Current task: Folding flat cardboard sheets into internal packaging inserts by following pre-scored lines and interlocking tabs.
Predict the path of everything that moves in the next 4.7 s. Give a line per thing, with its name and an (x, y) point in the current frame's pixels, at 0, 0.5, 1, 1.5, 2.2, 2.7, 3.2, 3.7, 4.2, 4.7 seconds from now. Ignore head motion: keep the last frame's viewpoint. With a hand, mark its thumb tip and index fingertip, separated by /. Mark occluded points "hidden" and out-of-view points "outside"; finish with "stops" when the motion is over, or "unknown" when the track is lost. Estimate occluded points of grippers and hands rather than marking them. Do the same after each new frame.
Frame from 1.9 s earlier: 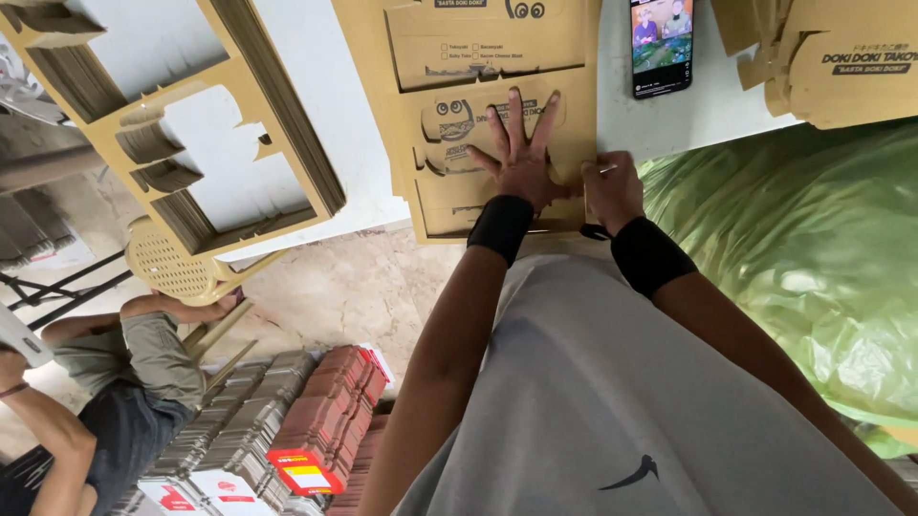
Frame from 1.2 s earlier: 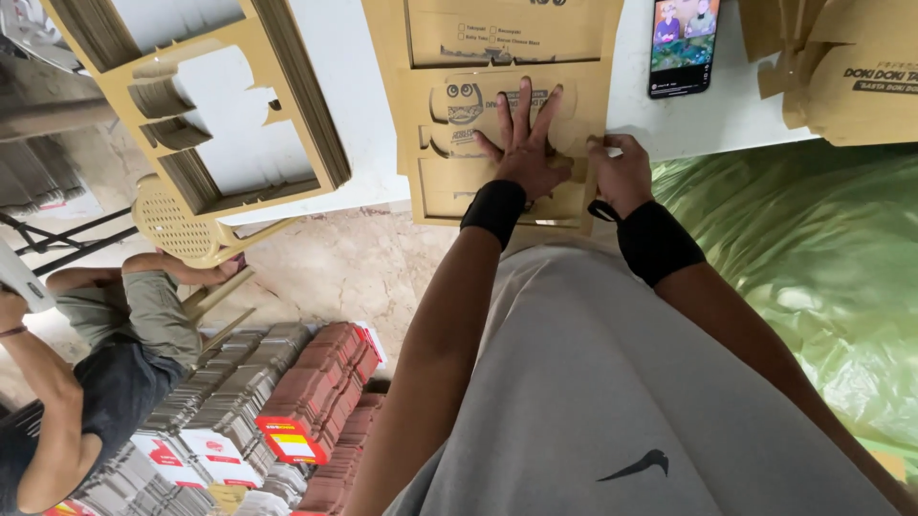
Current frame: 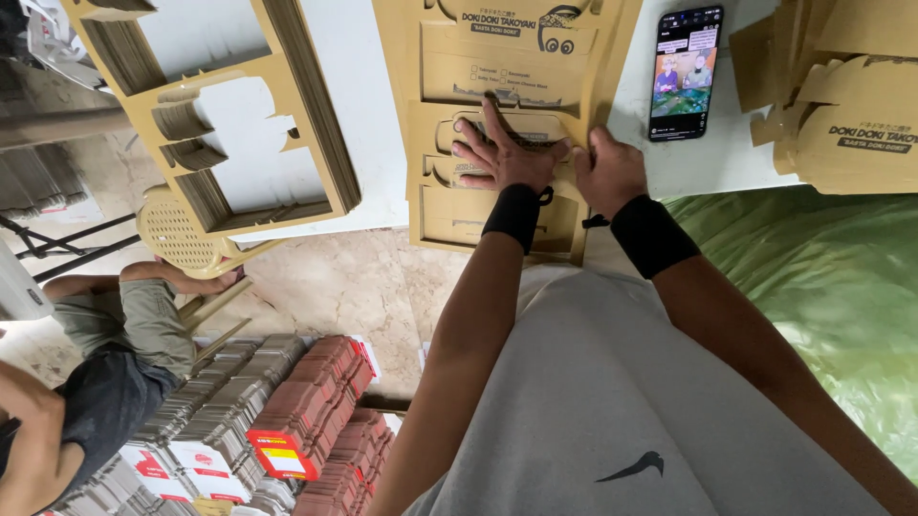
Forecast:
thin brown cardboard offcut frame: (516, 115) (521, 115) (520, 124) (522, 117) (494, 104) (482, 103) (471, 92) (467, 81) (465, 88) (445, 90)
left hand: (573, 144)/(483, 101) (569, 140)/(481, 103) (559, 147)/(476, 103) (559, 148)/(479, 100) (556, 130)/(471, 123) (565, 136)/(486, 124) (566, 131)/(478, 113) (556, 132)/(470, 112) (566, 124)/(476, 107) (553, 125)/(473, 107)
right hand: (580, 148)/(596, 159) (560, 128)/(565, 119) (560, 138)/(598, 153) (562, 139)/(592, 150) (521, 109)/(515, 86) (497, 113)/(497, 104) (489, 103)/(496, 94) (490, 88)/(499, 84) (493, 97)/(492, 88) (468, 103)/(470, 103)

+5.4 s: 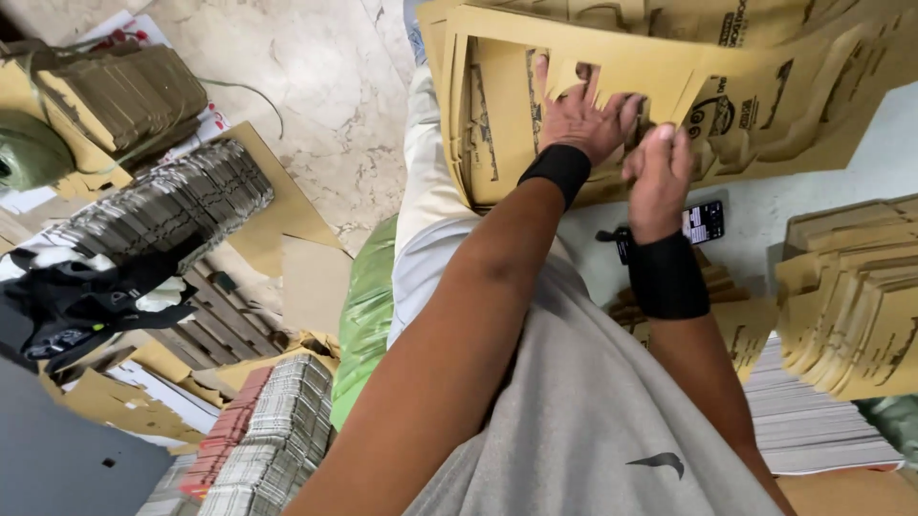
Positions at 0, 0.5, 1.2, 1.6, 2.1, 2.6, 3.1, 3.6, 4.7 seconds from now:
thin brown cardboard offcut frame: (674, 79) (609, 175) hidden hidden hidden hidden hidden hidden hidden
bunch of brown cardboard offcut frames: hidden hidden (619, 54) (591, 95) (582, 75) (580, 61) (582, 62) (583, 59) (579, 55)
left hand: (641, 104)/(617, 92) (631, 86)/(627, 77) (612, 98)/(604, 78) (603, 104)/(598, 76) (584, 191)/(632, 104) (596, 207)/(641, 96) (620, 235)/(654, 112) (689, 243)/(665, 117) (616, 212)/(636, 95)
right hand: (669, 128)/(647, 153) (625, 212)/(607, 230) (672, 108)/(703, 87) (568, 213)/(584, 224) (557, 198)/(561, 201) (553, 199)/(556, 194) (555, 200)/(557, 201) (553, 197)/(563, 198) (552, 194)/(551, 195)

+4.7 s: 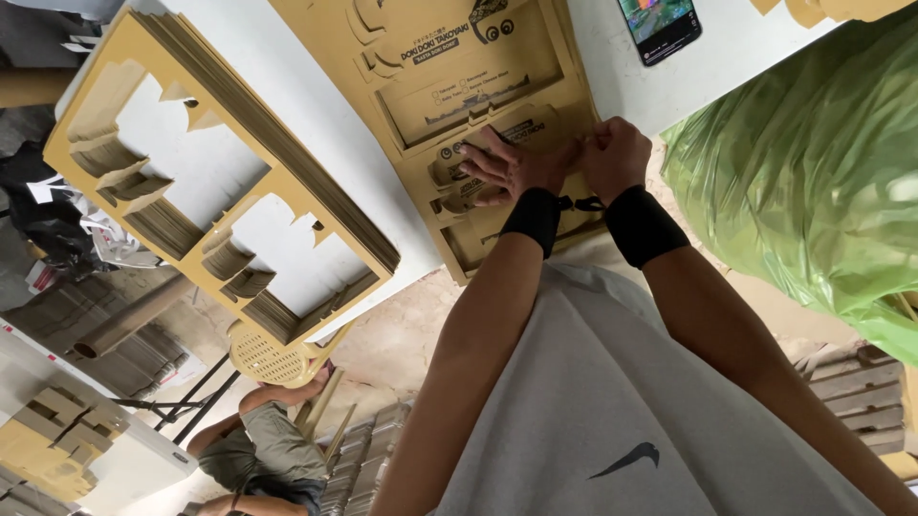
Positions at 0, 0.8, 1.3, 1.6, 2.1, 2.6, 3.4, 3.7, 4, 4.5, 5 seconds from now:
left hand: (576, 121)/(476, 126) (560, 103)/(480, 122) (575, 125)/(476, 126) (574, 115)/(479, 126) (582, 128)/(478, 123) (585, 155)/(487, 133) (586, 157)/(482, 134) (579, 160)/(485, 133) (572, 182)/(495, 131) (576, 192)/(510, 126) (567, 165)/(511, 123)
right hand: (592, 139)/(595, 137) (591, 148)/(597, 147) (581, 160)/(590, 155) (589, 155)/(603, 128) (585, 138)/(607, 127) (588, 163)/(603, 157) (586, 166)/(595, 160) (588, 172)/(600, 154) (588, 173)/(604, 162) (589, 162)/(576, 187) (598, 161)/(580, 185)

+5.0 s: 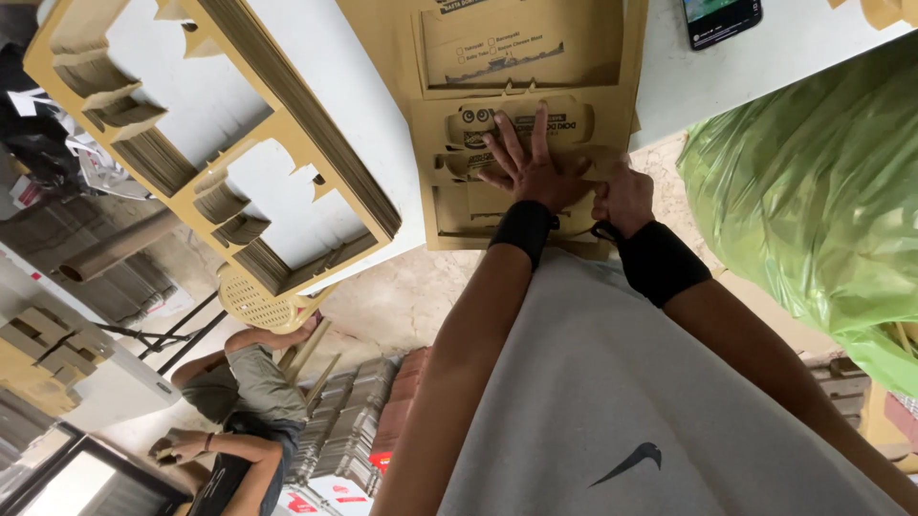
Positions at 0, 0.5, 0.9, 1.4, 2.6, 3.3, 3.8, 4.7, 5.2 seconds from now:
bunch of brown cardboard offcut frames: (519, 96) (525, 108) (522, 114) (520, 102) (523, 98) (521, 95) (515, 71) (499, 57) (500, 61)
left hand: (591, 159)/(540, 106) (579, 161)/(544, 110) (594, 152)/(543, 108) (589, 158)/(541, 110) (578, 147)/(528, 97) (575, 130)/(527, 96) (485, 127)/(475, 110) (431, 94)/(413, 58) (433, 101)/(414, 83)
right hand: (622, 158)/(600, 181) (620, 154)/(619, 178) (625, 156)/(616, 180) (613, 155)/(603, 182) (598, 132)/(612, 137) (620, 114)/(604, 138) (637, 77)/(614, 112) (641, 48)/(607, 76) (639, 46)/(604, 72)

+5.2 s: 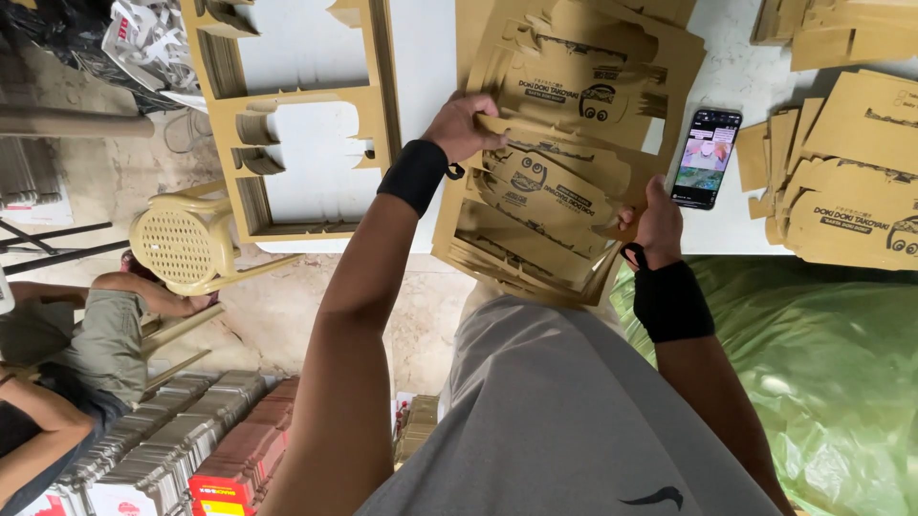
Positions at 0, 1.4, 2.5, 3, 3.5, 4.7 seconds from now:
bunch of brown cardboard offcut frames: (567, 140) (568, 144) (574, 137) (573, 144) (575, 142) (674, 134)
left hand: (507, 142)/(496, 124) (501, 138)/(508, 109) (508, 125)/(511, 101) (512, 144)/(503, 118) (511, 144)/(505, 107) (605, 132)/(631, 111)
right hand: (659, 176)/(627, 183) (652, 184)/(632, 194) (655, 179)/(625, 191) (654, 181)/(627, 187) (657, 179)/(629, 185) (668, 167)/(780, 122)

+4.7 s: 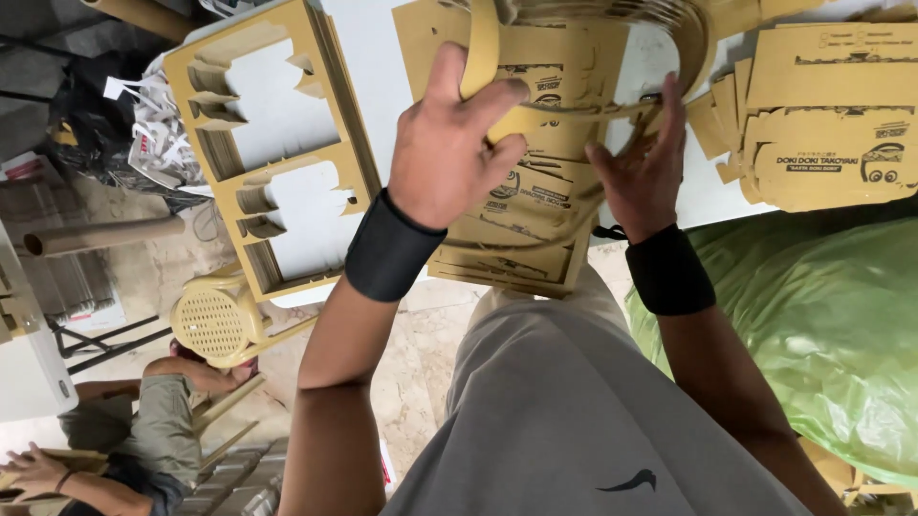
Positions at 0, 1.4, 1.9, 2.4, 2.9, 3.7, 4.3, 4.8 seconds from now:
bunch of brown cardboard offcut frames: (574, 115) (499, 414) (432, 464) (307, 478) (254, 457) (111, 377) (50, 310) (90, 279)
left hand: (502, 125)/(511, 102) (424, 458)/(420, 443) (341, 513)/outside outside (172, 504)/outside (77, 411)/(56, 394) (17, 354)/outside outside
right hand: (595, 147)/(674, 83) (589, 384)/(593, 364) (535, 417)/(542, 419) (423, 447)/(417, 461) (347, 411)/(354, 413) (150, 348)/(155, 371) (236, 248)/(214, 210) (191, 269)/(188, 227)

